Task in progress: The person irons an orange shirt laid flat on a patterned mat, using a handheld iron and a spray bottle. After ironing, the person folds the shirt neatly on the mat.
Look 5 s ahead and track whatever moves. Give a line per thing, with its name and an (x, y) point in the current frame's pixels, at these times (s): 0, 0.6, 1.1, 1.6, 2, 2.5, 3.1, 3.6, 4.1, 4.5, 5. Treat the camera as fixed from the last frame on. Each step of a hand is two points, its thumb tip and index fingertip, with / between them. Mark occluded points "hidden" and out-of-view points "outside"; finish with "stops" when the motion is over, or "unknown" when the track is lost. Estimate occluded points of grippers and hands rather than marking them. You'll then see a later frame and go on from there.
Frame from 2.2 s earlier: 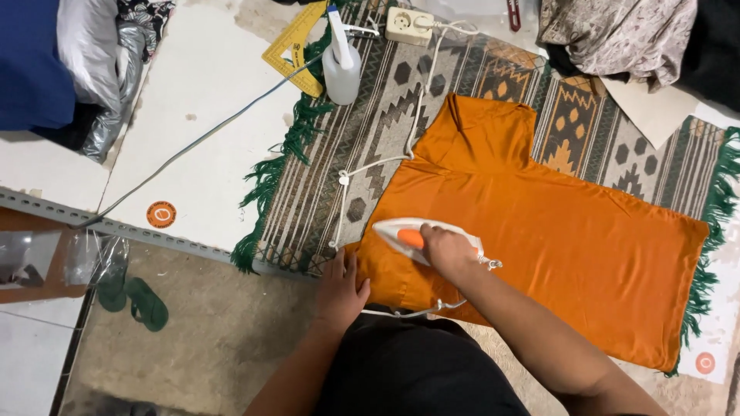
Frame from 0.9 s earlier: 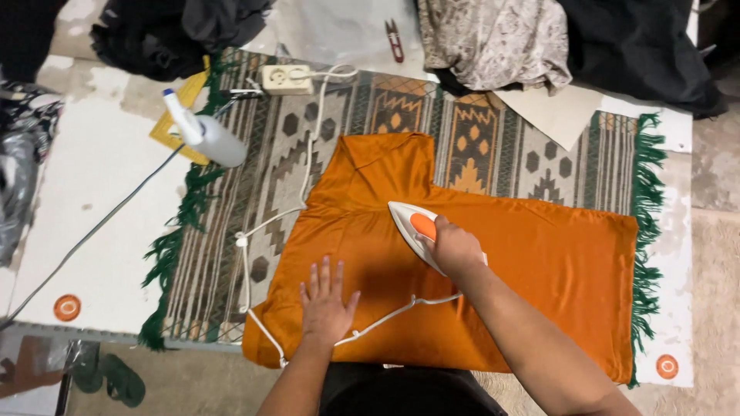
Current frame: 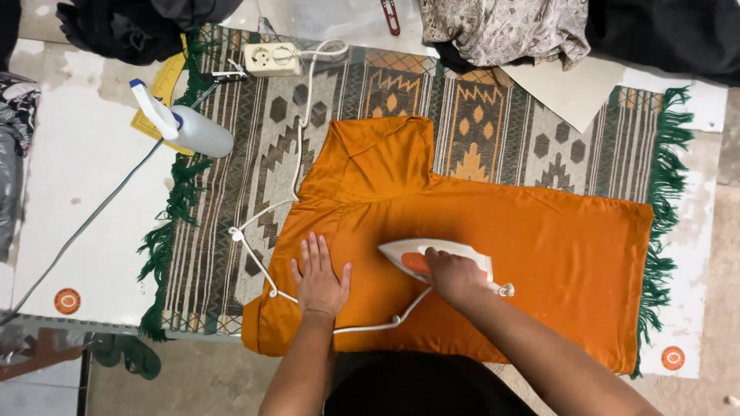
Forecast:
white and orange iron: (435, 261) (538, 265) (553, 361) (606, 361) (546, 317) (492, 266) (502, 273) (563, 305) (618, 327) (619, 318) (539, 317)
left hand: (348, 264)/(322, 237) (353, 281)/(335, 244) (423, 304)/(429, 278) (439, 286)/(439, 258) (394, 296)/(361, 266) (356, 354)/(311, 295) (350, 358)/(308, 290) (356, 344)/(305, 287) (337, 332)/(289, 276) (346, 336)/(293, 282) (352, 336)/(298, 283)
right hand: (428, 278)/(436, 261) (541, 254)/(565, 269) (576, 361)/(573, 382) (625, 367)/(620, 387) (546, 323)/(559, 317) (487, 253)/(508, 258) (502, 257)/(515, 267) (567, 287)/(577, 300) (635, 308)/(637, 325) (637, 299)/(639, 315) (524, 313)/(539, 319)

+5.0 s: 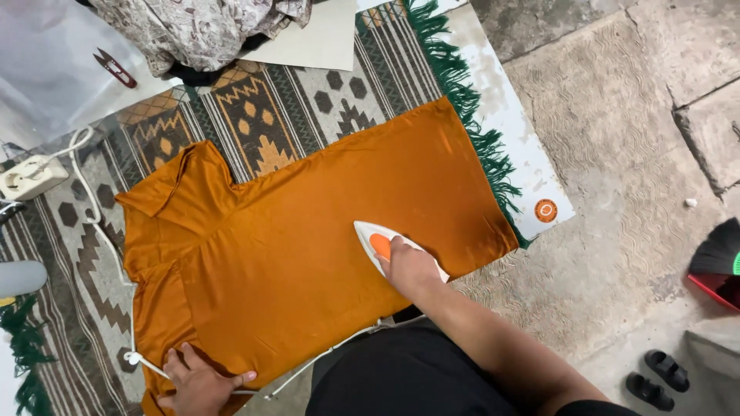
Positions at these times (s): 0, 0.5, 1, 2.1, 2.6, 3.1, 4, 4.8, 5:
white and orange iron: (395, 251) (442, 218) (387, 264) (425, 133) (334, 205) (272, 300) (311, 370) (420, 294) (457, 279)
left hand: (257, 366)/(179, 349) (255, 372)/(181, 342) (244, 386)/(182, 360) (279, 305)/(250, 287) (301, 361)/(287, 362) outside outside/(170, 406) (258, 409)/(240, 359) (249, 381)/(240, 356)
right hand: (378, 257)/(399, 252) (433, 203)/(455, 207) (377, 260)/(402, 256) (418, 107)/(442, 110) (320, 202)/(350, 193) (269, 314)/(283, 287) (307, 403)/(314, 375) (414, 286)/(431, 294) (456, 263)/(477, 272)

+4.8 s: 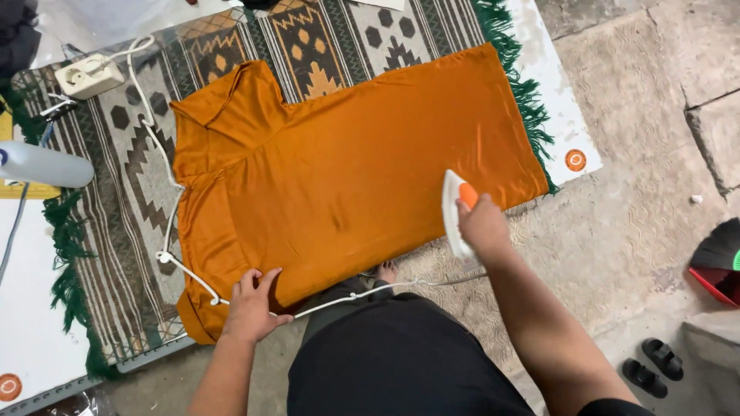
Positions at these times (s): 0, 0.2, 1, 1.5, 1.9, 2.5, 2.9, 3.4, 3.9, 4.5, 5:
white and orange iron: (462, 213) (497, 206) (527, 203) (457, 192) (507, 149) (320, 162) (362, 108) (321, 85) (318, 90) (335, 110) (298, 112)
left hand: (292, 318)/(277, 271) (287, 290)/(277, 269) (274, 281)/(277, 265) (294, 285)/(280, 260) (295, 277)/(278, 261) (268, 251)/(253, 248) (214, 162)/(209, 161) (176, 81)/(171, 78) (263, 73)/(253, 60) (210, 98)/(215, 90) (188, 120)/(187, 117)
right hand: (459, 203)/(472, 215) (498, 188)/(516, 201) (531, 185)/(549, 197) (445, 192)/(463, 192) (496, 139)/(518, 143) (309, 170)/(326, 158) (353, 91)/(381, 98) (321, 72)/(339, 86) (316, 79)/(335, 96) (333, 103)/(353, 118) (291, 109)/(317, 119)

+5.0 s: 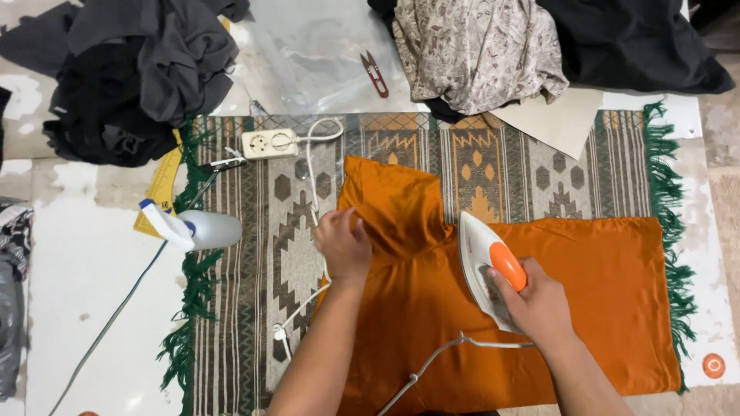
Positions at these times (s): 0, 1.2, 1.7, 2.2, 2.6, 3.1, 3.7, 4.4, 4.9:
white and orange iron: (493, 272) (422, 232) (382, 231) (367, 236) (392, 188) (445, 199) (451, 178) (433, 186) (424, 179)
left hand: (357, 220)/(353, 211) (350, 247)/(351, 233) (341, 284)/(335, 265) (347, 289)/(337, 265) (347, 290)/(337, 264) (346, 233)/(341, 212) (373, 251)/(353, 224) (375, 254)/(347, 224) (375, 254)/(346, 223)
right hand: (493, 272)/(508, 282) (413, 218)/(442, 223) (370, 218)/(396, 219) (355, 233)/(380, 228) (376, 173)/(405, 160) (436, 223)/(450, 200) (440, 183)/(461, 176) (418, 190)/(442, 181) (416, 184)/(439, 174)

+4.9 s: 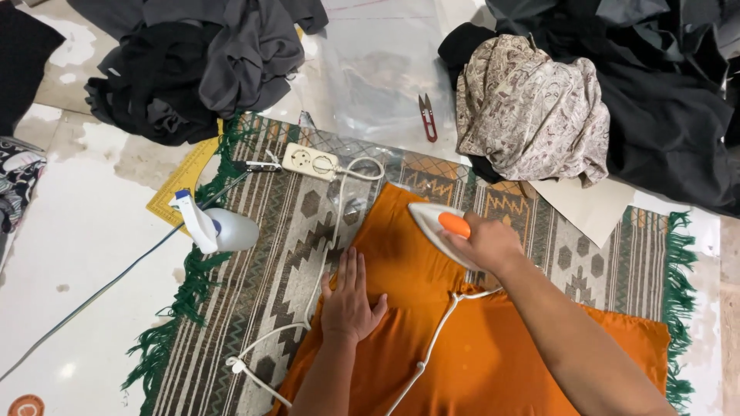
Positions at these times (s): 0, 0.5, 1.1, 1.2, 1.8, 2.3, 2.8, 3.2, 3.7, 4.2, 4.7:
white and orange iron: (452, 232) (495, 236) (496, 256) (483, 284) (395, 388) (374, 375) (383, 383) (485, 375) (682, 414) outside outside
left hand: (383, 296)/(361, 256) (385, 294)/(362, 255) (383, 295)/(361, 254) (382, 294)/(360, 256) outside/(331, 407) (282, 415)/(270, 404) (275, 408)/(268, 405) outside outside (629, 370)/(613, 373) (709, 324)/(720, 251)
right hand: (444, 236)/(467, 231) (484, 240)/(507, 236) (491, 259)/(509, 250) (477, 298)/(494, 283) (392, 389)/(411, 378) (366, 372)/(388, 362) (380, 387)/(399, 372) (485, 399)/(508, 375) (680, 415)/outside outside outside

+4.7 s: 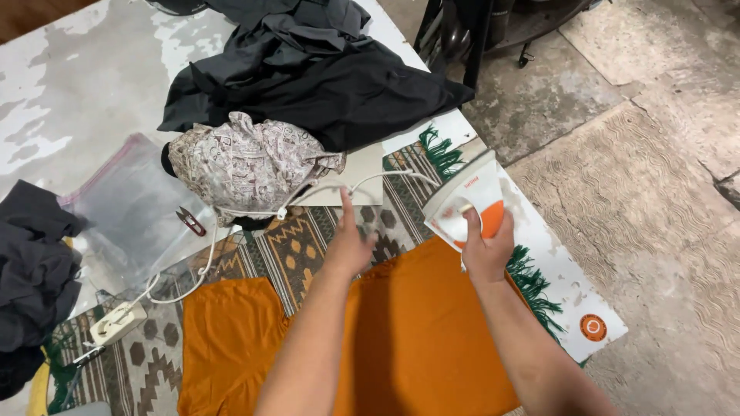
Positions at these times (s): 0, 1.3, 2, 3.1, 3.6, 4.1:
white and orange iron: (469, 209) (429, 191) (430, 198) stops
orange satin shirt: (364, 344) (364, 344) (364, 344) (364, 344) (381, 357) (380, 364)
left hand: (378, 238)/(342, 188) (366, 343)/(346, 319) (366, 345)/(350, 317) (210, 383)/(208, 376) (215, 320)/(209, 321) (220, 316)/(212, 313)
right hand: (473, 212)/(485, 219) (424, 200)/(439, 199) (454, 245)/(469, 226) (296, 299)/(300, 284) (275, 295)/(280, 291) (259, 323)/(267, 305)

